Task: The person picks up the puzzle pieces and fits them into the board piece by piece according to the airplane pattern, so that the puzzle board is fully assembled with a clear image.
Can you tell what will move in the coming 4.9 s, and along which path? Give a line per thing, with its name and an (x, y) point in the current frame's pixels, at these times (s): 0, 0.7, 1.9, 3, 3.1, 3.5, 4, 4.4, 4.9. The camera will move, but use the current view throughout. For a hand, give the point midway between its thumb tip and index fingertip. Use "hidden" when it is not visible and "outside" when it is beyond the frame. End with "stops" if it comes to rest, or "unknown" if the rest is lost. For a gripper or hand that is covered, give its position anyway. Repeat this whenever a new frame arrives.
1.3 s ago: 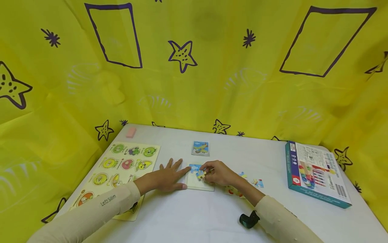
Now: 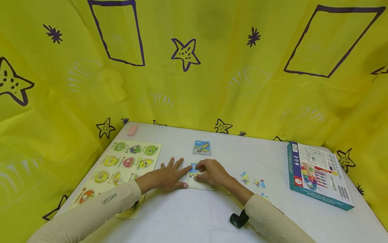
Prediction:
right hand: (198, 175) (198, 175) (198, 175) (223, 168) (228, 168) (242, 169) (247, 177) (246, 178) (244, 176)

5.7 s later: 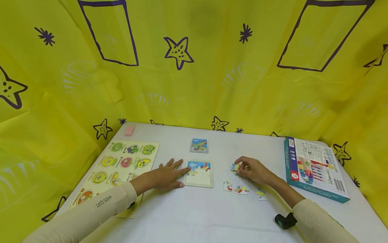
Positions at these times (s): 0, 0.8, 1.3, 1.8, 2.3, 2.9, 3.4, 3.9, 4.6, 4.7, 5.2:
jigsaw piece with yellow airplane body: (235, 168) (233, 167) (229, 170) (222, 170) (217, 172) (211, 174) (207, 174) (202, 173) stops
right hand: (239, 169) (237, 167) (232, 170) (226, 170) (221, 173) (216, 173) (212, 174) (207, 173) (204, 174) stops

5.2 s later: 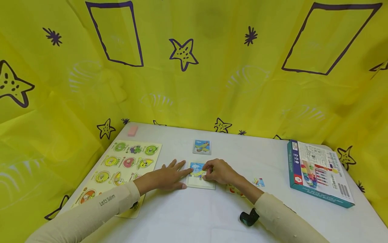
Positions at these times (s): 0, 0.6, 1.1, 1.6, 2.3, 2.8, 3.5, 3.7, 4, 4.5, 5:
right hand: (206, 176) (205, 176) (205, 175) (205, 175) (225, 167) (249, 172) (262, 182) (263, 183) (263, 184) (264, 183) (262, 179)

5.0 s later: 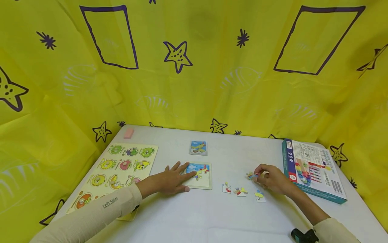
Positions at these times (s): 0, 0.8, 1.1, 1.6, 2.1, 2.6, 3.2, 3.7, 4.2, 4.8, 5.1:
jigsaw piece with blue sky: (251, 176) (243, 172) (238, 174) (233, 173) (227, 175) (221, 175) (213, 173) (208, 174) stops
right hand: (258, 178) (249, 175) (243, 176) (235, 174) (231, 175) (225, 174) (217, 174) (210, 175) stops

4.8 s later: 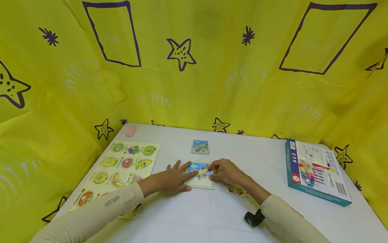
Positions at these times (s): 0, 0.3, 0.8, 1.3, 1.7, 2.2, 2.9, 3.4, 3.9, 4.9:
right hand: (212, 176) (212, 176) (212, 175) (212, 175) (212, 175) (212, 176) (212, 177) (212, 176) (218, 176) (231, 188)

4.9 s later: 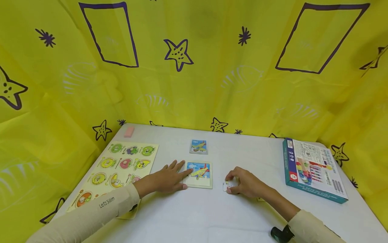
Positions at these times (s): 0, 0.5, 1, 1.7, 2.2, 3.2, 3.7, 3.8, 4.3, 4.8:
white jigsaw piece with red marking: (227, 187) (226, 186) (224, 186) (221, 187) (217, 185) (212, 186) (209, 188) (208, 188) (207, 188) (204, 187)
right hand: (229, 187) (227, 187) (227, 189) (223, 190) (219, 188) (213, 186) (211, 188) (211, 187) (211, 189) (208, 188)

